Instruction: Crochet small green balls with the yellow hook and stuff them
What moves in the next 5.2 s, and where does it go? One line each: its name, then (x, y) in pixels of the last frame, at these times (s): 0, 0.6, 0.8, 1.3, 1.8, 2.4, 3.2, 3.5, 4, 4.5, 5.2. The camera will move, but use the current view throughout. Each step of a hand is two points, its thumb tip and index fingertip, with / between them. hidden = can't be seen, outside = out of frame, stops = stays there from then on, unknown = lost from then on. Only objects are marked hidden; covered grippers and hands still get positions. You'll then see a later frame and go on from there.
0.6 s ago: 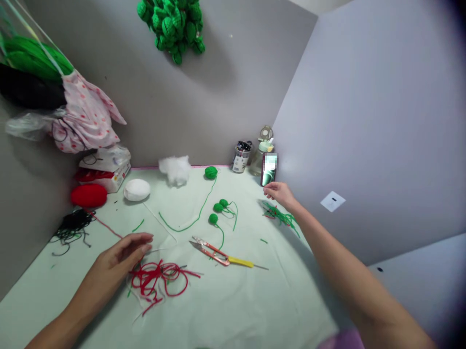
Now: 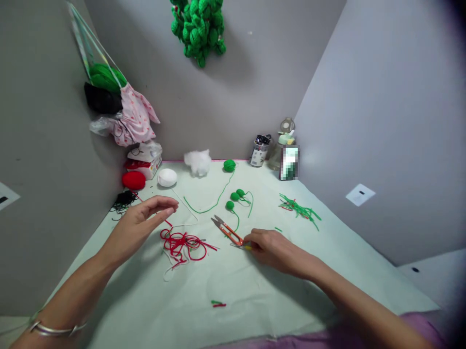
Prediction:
yellow crochet hook: (248, 248) (245, 235) (244, 230) (240, 216) (243, 213) (242, 217) (241, 219) (241, 219) (252, 220) (249, 209) (250, 211)
orange thread snips: (228, 231) (224, 225) (243, 211) (242, 207) stops
green yarn end with crochet stitches: (198, 211) (205, 210) (203, 198) (214, 213) (219, 220) (227, 220) (225, 221) (223, 221) (224, 222) (217, 217) (216, 216)
left hand: (175, 208)/(177, 206) (210, 204)/(209, 196) (206, 195)/(206, 195) (209, 204)/(207, 209) (215, 210)/(209, 208) (227, 221)/(228, 223) (229, 225)/(227, 224) (228, 225)/(227, 227) (228, 221)/(223, 226) (218, 216)/(216, 220) (217, 214)/(215, 218)
right hand: (257, 246)/(246, 248) (233, 235)/(230, 230) (248, 217)/(246, 222) (222, 214)/(223, 222) (228, 214)/(231, 216) (224, 217)/(231, 221) (221, 218)/(228, 225) (221, 218)/(227, 224) (243, 196)/(235, 214) (235, 211)/(237, 211) (234, 213)/(233, 214)

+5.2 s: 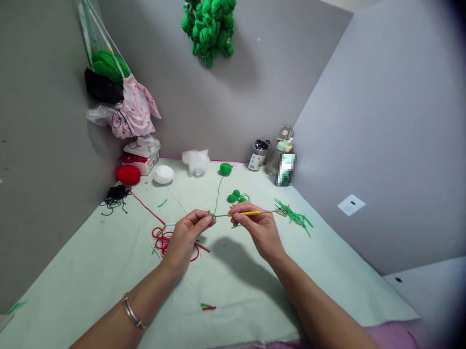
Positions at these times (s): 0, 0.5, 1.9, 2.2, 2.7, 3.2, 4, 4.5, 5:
yellow crochet hook: (248, 213) (243, 207) (232, 232) (238, 215) (252, 224) (245, 227) (245, 208) (251, 210) (261, 236)
green yarn end with crochet stitches: (213, 216) (212, 216) (206, 212) (210, 214) (214, 217) (219, 222) (223, 224) (230, 223) (231, 265)
left hand: (214, 215)/(211, 218) (214, 215)/(210, 217) (208, 210)/(205, 213) (211, 211)/(208, 214) (215, 216)/(212, 219) (223, 221)/(220, 228) (224, 222)/(223, 227) (216, 213)/(211, 228) (212, 171)/(229, 185)
right hand: (232, 214)/(231, 215) (247, 203)/(241, 202) (227, 230)/(228, 250) (232, 214)/(232, 229) (235, 220)/(229, 225) (231, 224)/(220, 221) (235, 213)/(231, 211) (236, 214)/(229, 213) (242, 250)/(232, 249)

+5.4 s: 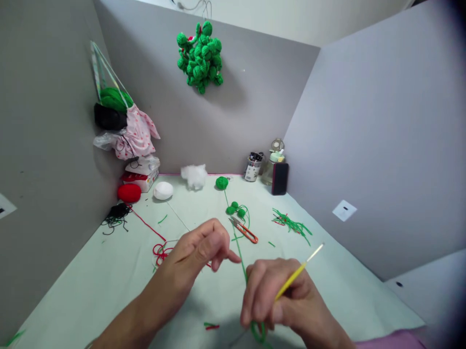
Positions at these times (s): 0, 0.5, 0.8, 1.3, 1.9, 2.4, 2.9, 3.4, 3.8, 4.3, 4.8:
yellow crochet hook: (289, 281) (290, 248) (291, 253) (287, 259) (274, 270) (270, 290) (261, 263) (243, 309) (259, 263) (268, 280) (264, 262)
green yarn end with crochet stitches: (258, 330) (267, 268) (259, 264) (248, 264) (236, 267) (229, 268) (228, 265) (224, 265) (229, 266) stops
left hand: (213, 222)/(219, 252) (184, 205)/(198, 228) (218, 234)/(240, 236) (233, 261)/(250, 257) (239, 264)/(238, 249) (232, 262)/(231, 242) (235, 266)/(228, 241) (225, 257)/(223, 240) (233, 264)/(228, 240) (227, 262)/(224, 242) (236, 272)/(232, 247)
right hand: (267, 317)/(256, 319) (279, 254)/(271, 258) (273, 255)/(263, 255) (264, 259)/(256, 259) (247, 267)/(239, 265) (244, 270)/(232, 263) (237, 262)/(229, 262) (231, 275)/(219, 264) (237, 259)/(230, 261) (241, 272)/(227, 269) (247, 265)/(237, 269)

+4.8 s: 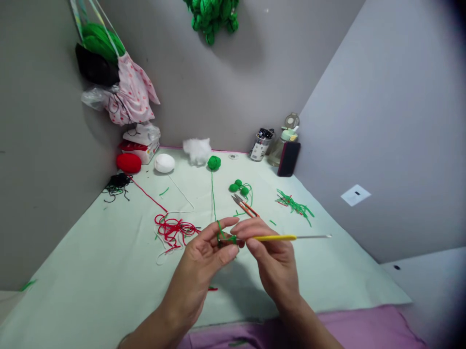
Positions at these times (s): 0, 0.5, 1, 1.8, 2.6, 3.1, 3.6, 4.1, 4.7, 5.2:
yellow crochet hook: (274, 238) (292, 260) (280, 236) (281, 245) (279, 241) (277, 242) (273, 263) (283, 232) (273, 228) (278, 226)
green yarn end with crochet stitches: (233, 239) (238, 255) (232, 245) (227, 236) (228, 241) (232, 244) (235, 245) (228, 239) (238, 238) (245, 240)
left hand: (241, 245)/(237, 220) (245, 257)/(232, 218) (238, 243)/(234, 222) (230, 236)/(231, 219) (228, 235)/(228, 220) (235, 240)/(232, 220) (236, 237)/(235, 219) (226, 235)/(229, 222) (231, 239)/(234, 227) (230, 247)/(238, 226)
right hand: (254, 239)/(243, 242) (255, 257)/(243, 255) (255, 238)/(244, 241) (250, 239)/(241, 236) (250, 240)/(238, 239) (252, 239)/(242, 240) (243, 247)/(233, 237) (262, 231)/(254, 233) (257, 227)/(250, 230) (264, 226)/(258, 230)

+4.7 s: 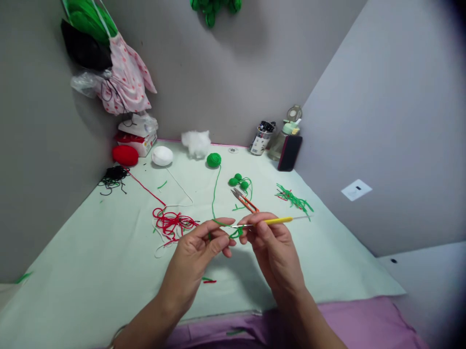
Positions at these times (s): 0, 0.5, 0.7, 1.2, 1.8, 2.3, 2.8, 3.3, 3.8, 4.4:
yellow crochet hook: (275, 221) (281, 219) (282, 224) (273, 235) (283, 245) (274, 239) (288, 229) (280, 242) (272, 238) (284, 224)
green yarn end with crochet stitches: (239, 232) (246, 233) (240, 234) (233, 235) (229, 236) (232, 236) (227, 230) (227, 237) (230, 235) (226, 230)
left hand: (232, 232)/(234, 220) (230, 241)/(238, 219) (226, 224)/(237, 213) (239, 236)/(232, 206) (231, 231)/(224, 204) (235, 235)/(231, 212) (231, 230)/(233, 216) (229, 231)/(228, 209) (234, 232)/(233, 215) (227, 228)/(230, 215)
right hand: (258, 220)/(250, 223) (265, 219)/(259, 223) (261, 224)/(254, 228) (246, 234)/(238, 234) (252, 240)/(238, 238) (249, 234)/(238, 236) (257, 228)/(247, 227) (248, 237)/(235, 236) (246, 232)/(234, 233) (259, 224)/(249, 225)

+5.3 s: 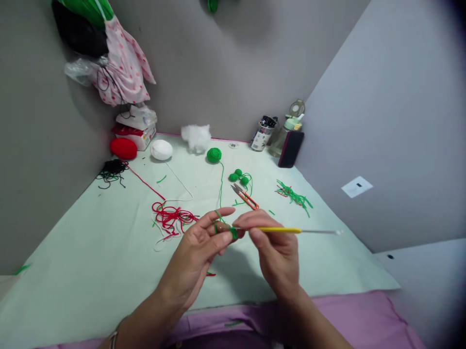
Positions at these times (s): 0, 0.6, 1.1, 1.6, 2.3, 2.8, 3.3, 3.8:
yellow crochet hook: (277, 230) (289, 220) (280, 248) (275, 236) (286, 229) (278, 230) (278, 220) (274, 227)
right hand: (253, 227)/(242, 229) (261, 222)/(251, 223) (247, 238)/(233, 233) (250, 229)/(239, 227) (256, 227)/(246, 225) (250, 227)/(238, 226) (257, 219)/(248, 221) (247, 224)/(238, 224)

